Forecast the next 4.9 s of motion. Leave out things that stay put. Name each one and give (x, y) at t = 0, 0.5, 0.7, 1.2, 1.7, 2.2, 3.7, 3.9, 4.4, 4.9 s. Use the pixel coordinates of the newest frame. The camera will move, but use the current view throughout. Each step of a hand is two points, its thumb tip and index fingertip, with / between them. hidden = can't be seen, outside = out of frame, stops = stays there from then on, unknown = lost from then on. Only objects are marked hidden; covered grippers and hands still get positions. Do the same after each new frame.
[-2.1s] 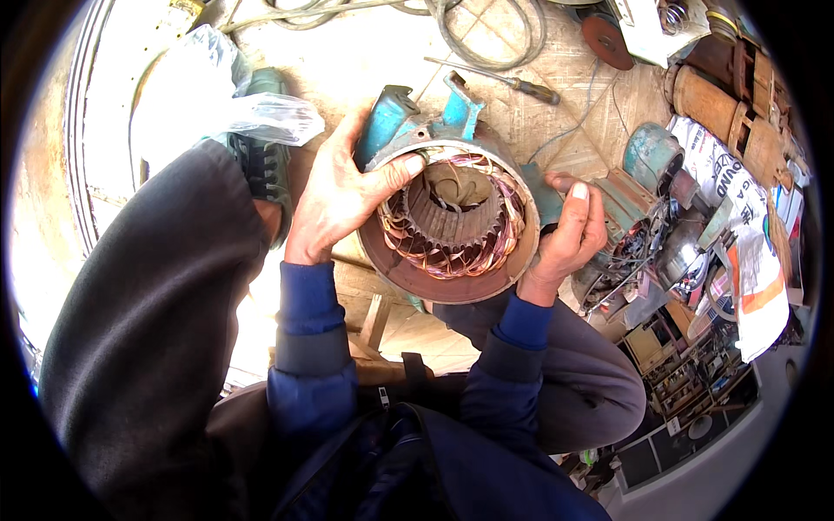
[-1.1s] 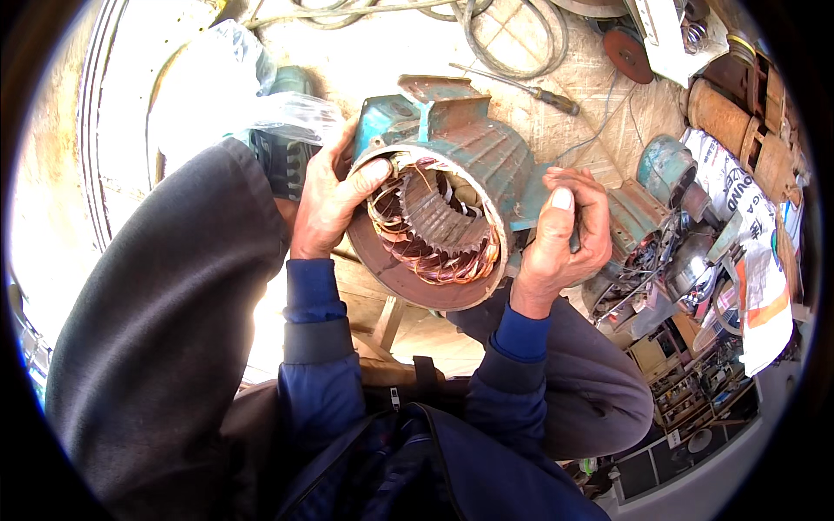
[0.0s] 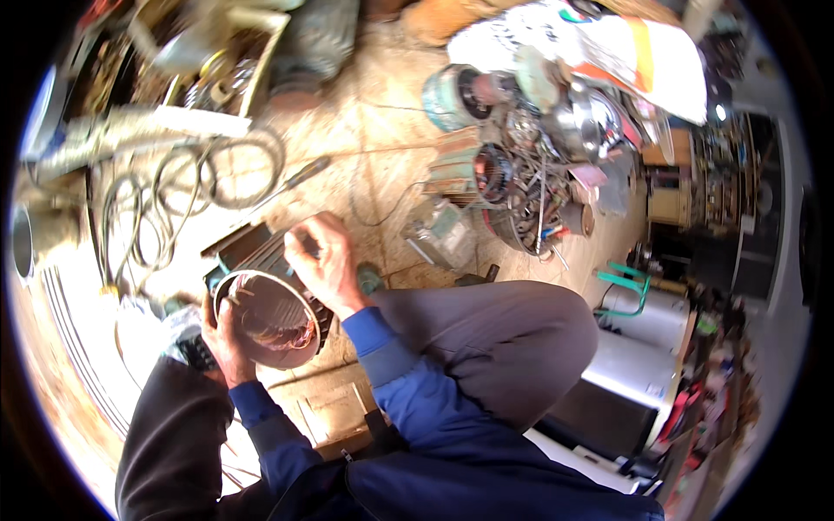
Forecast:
teal motor stator housing with copper windings: (268, 302) (269, 299) (261, 312) (207, 296) (220, 261) (255, 267) (236, 307) (235, 299) (238, 289) (232, 291)
left hand: (223, 301)/(212, 284) (214, 296)/(207, 278) (207, 298)/(217, 284) (183, 304)/(187, 285) (150, 307)/(148, 287) (180, 311)/(177, 295) (190, 290)/(199, 276) (189, 289)/(197, 275) (191, 276)/(190, 269) (184, 275)/(189, 261)
right hand: (288, 240)/(301, 239) (290, 227)/(304, 229) (265, 236)/(281, 232) (256, 246)/(274, 237) (242, 253)/(262, 244) (235, 253)/(257, 244) (234, 243)/(261, 245) (241, 242)/(272, 249) (270, 242)/(298, 255) (270, 262)/(294, 269)

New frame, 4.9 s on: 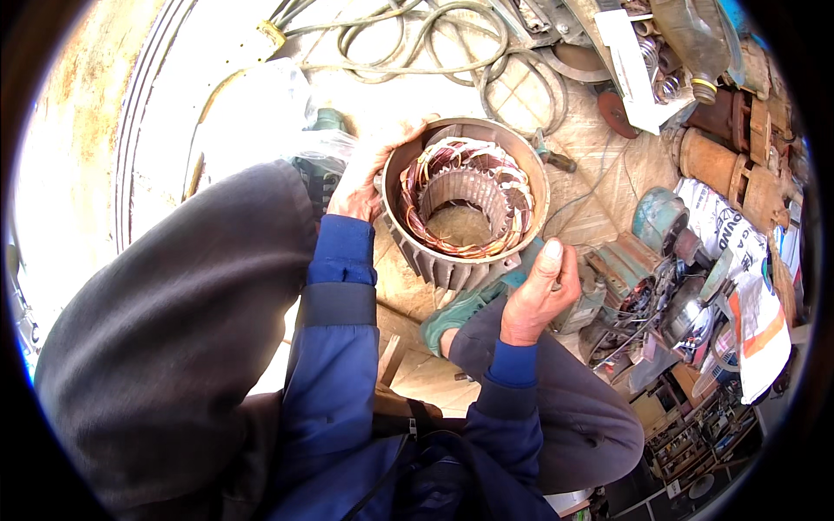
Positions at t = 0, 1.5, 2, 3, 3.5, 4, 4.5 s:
teal motor stator housing with copper windings: (464, 202) (467, 200) (486, 203) (504, 215) stops
left hand: (418, 123)/(431, 116) (423, 120)/(433, 115) (451, 120)/(458, 118) (481, 139)/(485, 132) (488, 140)/(494, 138) (490, 138)/(494, 137) (483, 138)/(488, 139)
right hand: (553, 238)/(540, 252) (555, 249)/(536, 263) (580, 254)/(554, 275) (597, 264)/(566, 280) (597, 265)/(570, 268) (595, 264)/(572, 255) (598, 266)/(567, 280)

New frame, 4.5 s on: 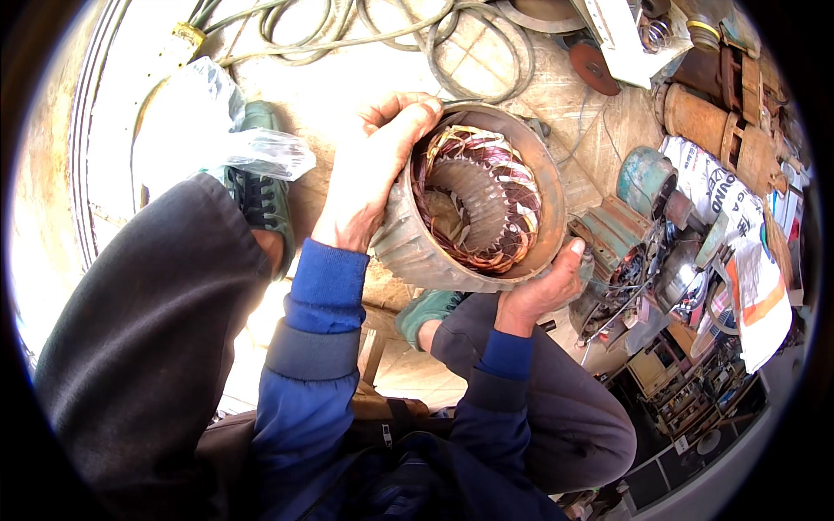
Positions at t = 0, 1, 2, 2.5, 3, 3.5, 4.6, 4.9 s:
teal motor stator housing with copper windings: (470, 198) (471, 198) (477, 225) (473, 231) (470, 248) (481, 243) (486, 229) (497, 224)
left hand: (429, 108)/(436, 109) (428, 106)/(437, 101) (448, 148)/(452, 140) (443, 187)/(442, 152) (428, 224)/(437, 174) (457, 212)/(449, 176) (454, 170)/(445, 169) (468, 158)/(451, 156)
right hand: (583, 245)/(548, 262) (584, 245)/(550, 265) (575, 273)/(537, 260) (573, 275)/(536, 258) (571, 274)/(534, 251) (578, 264)/(544, 244) (585, 240)/(553, 228) (590, 237)/(555, 228)

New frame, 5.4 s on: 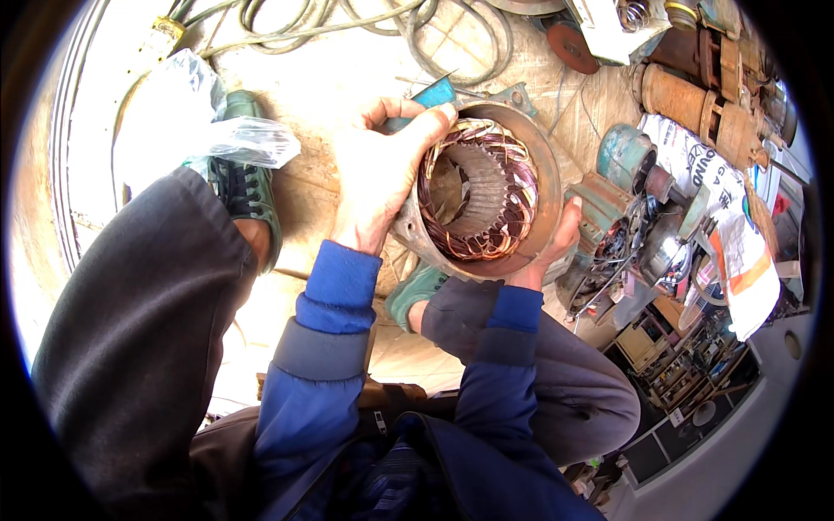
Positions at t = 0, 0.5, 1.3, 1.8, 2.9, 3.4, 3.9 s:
teal motor stator housing with copper windings: (477, 188) (480, 183) (482, 185) (488, 192) (486, 200) (478, 208) (474, 208)
right hand: (581, 203)/(545, 202) (584, 199)/(555, 207) (582, 201)/(552, 200) (585, 202)/(549, 198) (578, 219)/(545, 194) (565, 225)/(545, 198) (568, 216)/(543, 199)

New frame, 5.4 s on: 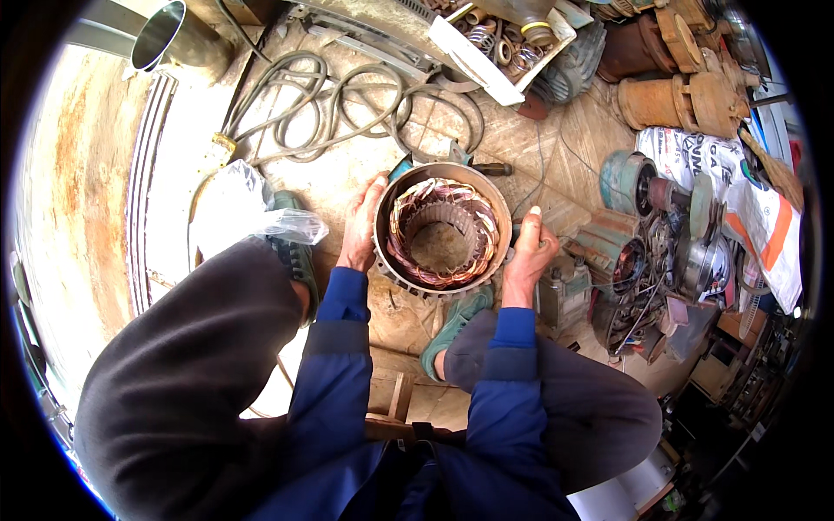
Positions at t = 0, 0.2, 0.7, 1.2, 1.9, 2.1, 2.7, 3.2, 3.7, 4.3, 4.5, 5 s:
teal motor stator housing with copper windings: (442, 229) (441, 229) (442, 234) (444, 247) (460, 228) (466, 226) (461, 220) (454, 222) (447, 217) stops
left hand: (378, 181)/(387, 174) (383, 181)/(393, 170) (373, 191)/(385, 185) (363, 210)/(374, 212) (375, 196)/(378, 200) (378, 198)/(381, 200) (371, 201)/(377, 196) (361, 206)/(370, 201) (353, 205)/(364, 200) (361, 202)/(375, 204) stops
right hand: (533, 208)/(522, 235) (534, 209)/(522, 234) (532, 196)/(522, 222) (530, 193)/(527, 227) (526, 166)/(526, 198) (525, 162)/(526, 194) (523, 150)/(524, 181) (519, 145)/(518, 177) (510, 137)/(515, 172) (548, 153)/(526, 165) (554, 198)/(527, 189) (543, 201)/(514, 185)

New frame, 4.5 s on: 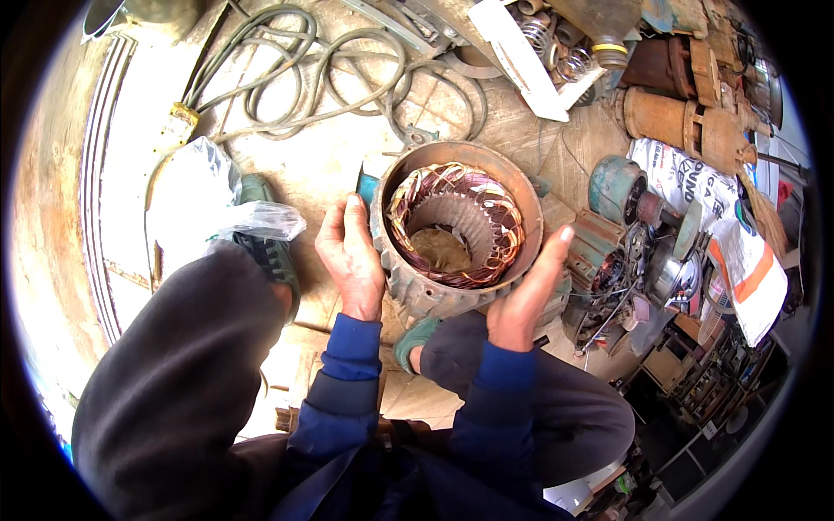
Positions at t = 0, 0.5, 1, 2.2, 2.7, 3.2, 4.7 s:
teal motor stator housing with copper windings: (455, 227) (452, 225) (470, 224) (465, 232) (473, 229) (473, 230) (466, 207)
left hand: (352, 196)/(365, 198) (353, 193)/(367, 193) (374, 196)/(379, 191) (373, 219)/(374, 211) (395, 228)/(384, 213) (398, 238)/(372, 199) (361, 223)/(379, 221)
right hand: (574, 229)/(537, 202) (564, 232)/(528, 200) (575, 238)/(540, 207) (570, 252)/(538, 218) (570, 248)/(539, 216) (564, 245)/(533, 214) (572, 198)/(538, 175)

